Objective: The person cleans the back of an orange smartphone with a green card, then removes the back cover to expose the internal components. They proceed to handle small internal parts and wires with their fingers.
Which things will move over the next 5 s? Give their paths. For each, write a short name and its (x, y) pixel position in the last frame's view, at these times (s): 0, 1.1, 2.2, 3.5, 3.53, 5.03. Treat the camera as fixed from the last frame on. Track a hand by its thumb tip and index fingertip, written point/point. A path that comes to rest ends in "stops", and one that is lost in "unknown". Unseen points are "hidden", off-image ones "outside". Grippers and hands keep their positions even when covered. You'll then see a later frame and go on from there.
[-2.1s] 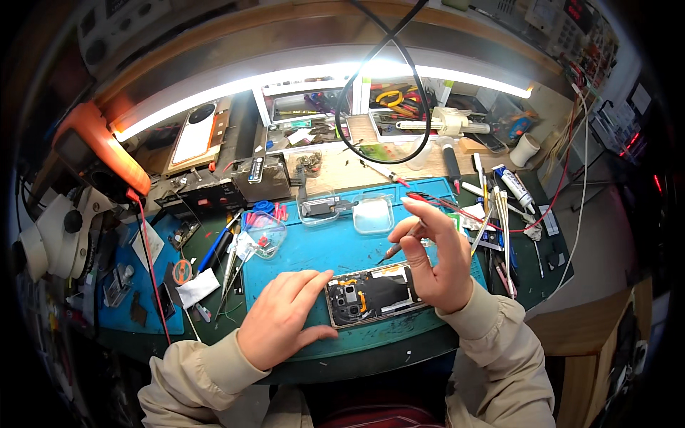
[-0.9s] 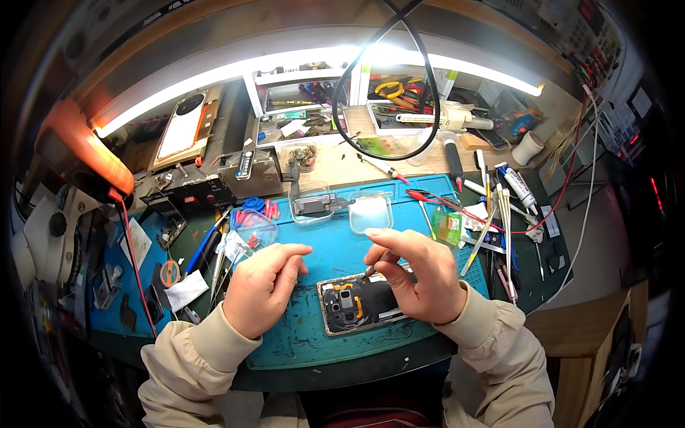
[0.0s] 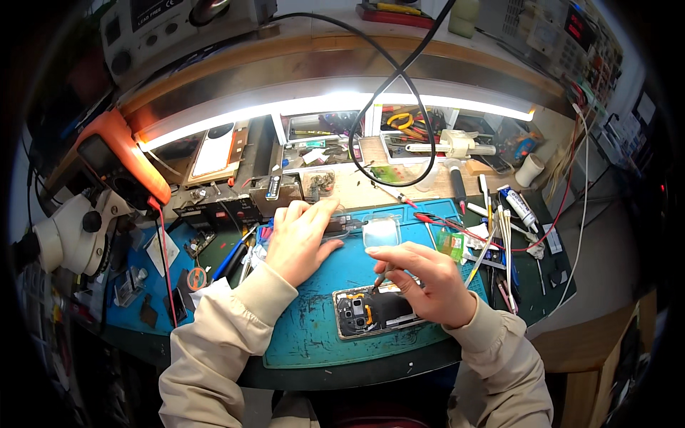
small precision screwdriver: (382, 276) (378, 275) (385, 267) (374, 295) (374, 295) hidden
left hand: (333, 246)/(336, 200) (363, 287)/(380, 236) (376, 293)/(373, 278) (359, 310)/(372, 298) (358, 307)/(372, 292) (384, 313)/(392, 255)
right hand: (387, 278)/(371, 251) (386, 280)/(367, 248) (390, 269)/(382, 228) (384, 302)/(362, 283) (384, 304)/(363, 286) (393, 299)/(370, 267)

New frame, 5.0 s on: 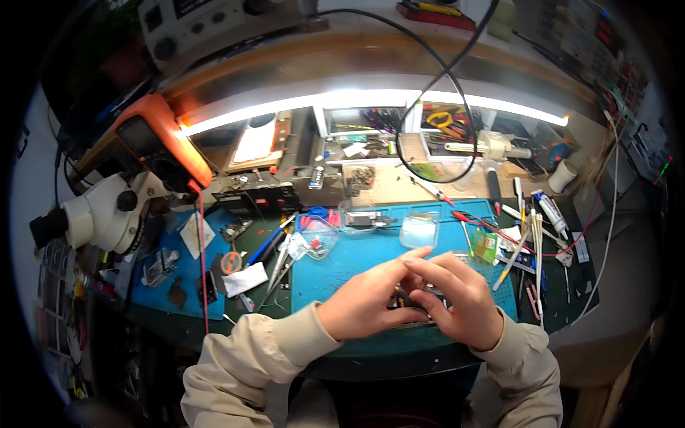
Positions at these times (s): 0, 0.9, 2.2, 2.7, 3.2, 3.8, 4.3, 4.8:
small precision screwdriver: hidden (434, 273) hidden hidden hidden (430, 301) (422, 297) (418, 294)
left hand: (415, 307)/(427, 249) (405, 288)/(402, 279) (401, 321)/(423, 271) (421, 324)/(435, 262) (417, 322)/(432, 268) (414, 327)/(405, 311) (416, 246)/(416, 233) (381, 311)/(394, 302)
right hand: (426, 292)/(408, 258) (444, 273)/(447, 231) (415, 331)/(401, 316) (424, 312)/(405, 282) (417, 319)/(402, 286) (430, 306)/(425, 267) (423, 303)/(416, 265) (417, 299)/(409, 263)

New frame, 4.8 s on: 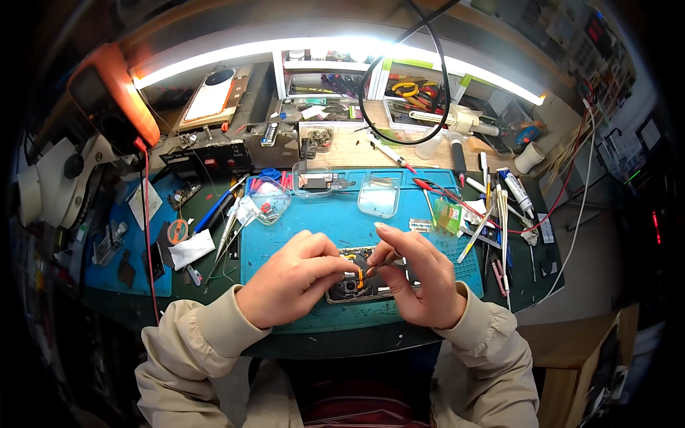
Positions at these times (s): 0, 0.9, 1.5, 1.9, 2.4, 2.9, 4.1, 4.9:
small precision screwdriver: (381, 263) (372, 261) (367, 260) (366, 262) (370, 265) (390, 258) (405, 259) (366, 287)
left hand: (340, 282)/(354, 272) (369, 288)/(381, 225) (370, 287)/(387, 224) (341, 268)/(353, 218) (309, 248)/(320, 221) (353, 277)/(351, 267) (308, 306)/(314, 294) (305, 309)/(318, 298)
right hand: (379, 269)/(373, 227) (371, 269)/(349, 239) (376, 268)/(355, 227) (372, 273)/(356, 229) (375, 275)/(361, 234) (391, 263)/(402, 217) (406, 270)/(422, 219) (371, 298)/(362, 268)

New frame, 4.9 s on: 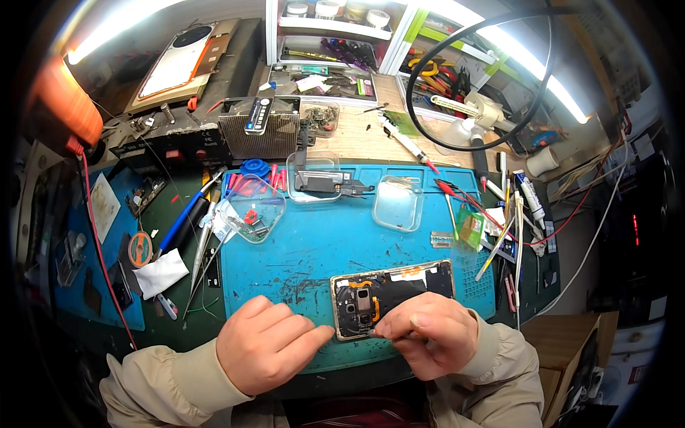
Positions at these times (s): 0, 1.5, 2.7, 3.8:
small precision screwdriver: (392, 333) hidden (483, 278) (365, 338)
left hand: (308, 342)/(324, 332) (363, 339)/(398, 273) (398, 228)/(392, 213) (328, 337)/(345, 329)
right hand: (393, 337)/(393, 318) (387, 333)/(370, 318) (484, 279)/(535, 238) (370, 331)/(355, 317)

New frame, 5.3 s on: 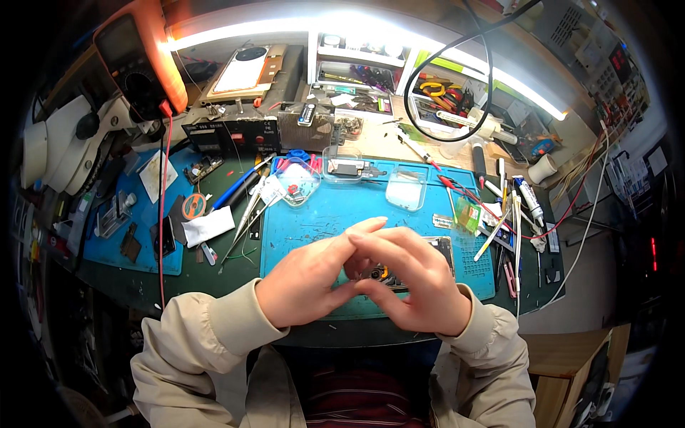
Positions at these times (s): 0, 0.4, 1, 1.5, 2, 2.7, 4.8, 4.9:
small precision screwdriver: hidden (380, 268) (372, 268) (396, 259) (459, 215) (441, 214) (364, 239) (368, 239)
left hand: (365, 295)/(379, 232) (359, 292)/(354, 278) (344, 291)/(347, 280) (352, 292)/(352, 284) (346, 287)/(349, 283) (386, 196)/(390, 190) (363, 258)/(376, 196) (366, 262)/(377, 197)
right hand: (376, 275)/(353, 233) (385, 271)/(374, 225) (379, 271)/(367, 228) (399, 261)/(399, 210) (467, 212)/(494, 157) (436, 213)/(455, 167) (362, 252)/(354, 203) (359, 255)/(355, 203)

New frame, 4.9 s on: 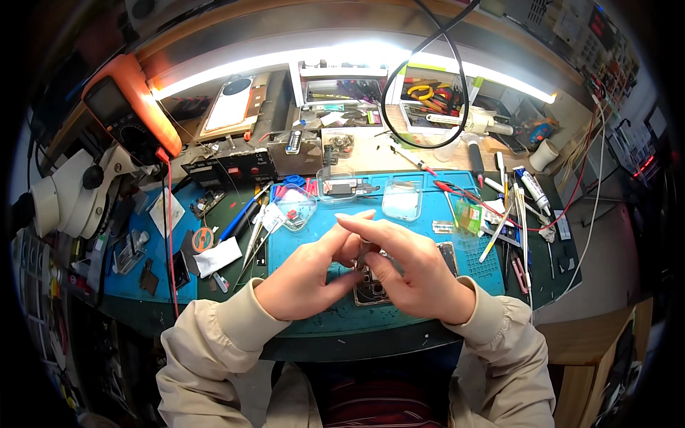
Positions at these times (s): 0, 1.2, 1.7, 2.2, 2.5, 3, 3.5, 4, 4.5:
small precision screwdriver: (361, 257) (362, 255) (367, 254) (433, 201) (386, 251) (371, 254) (371, 251) stops
left hand: (367, 276)/(370, 213) (350, 276)/(352, 267) (355, 281)/(353, 271) (392, 204)/(395, 196) (358, 263)/(368, 254) (355, 274)/(365, 265) (371, 277)/(379, 225) (372, 272)/(381, 212) (374, 277)/(377, 241)
right hand: (356, 272)/(343, 224) (375, 253)/(353, 213) (379, 253)/(360, 211) (445, 195)/(461, 151) (392, 246)/(381, 203) (374, 261)/(355, 231) (369, 267)/(349, 235) (372, 255)/(353, 213) (371, 256)/(350, 214)

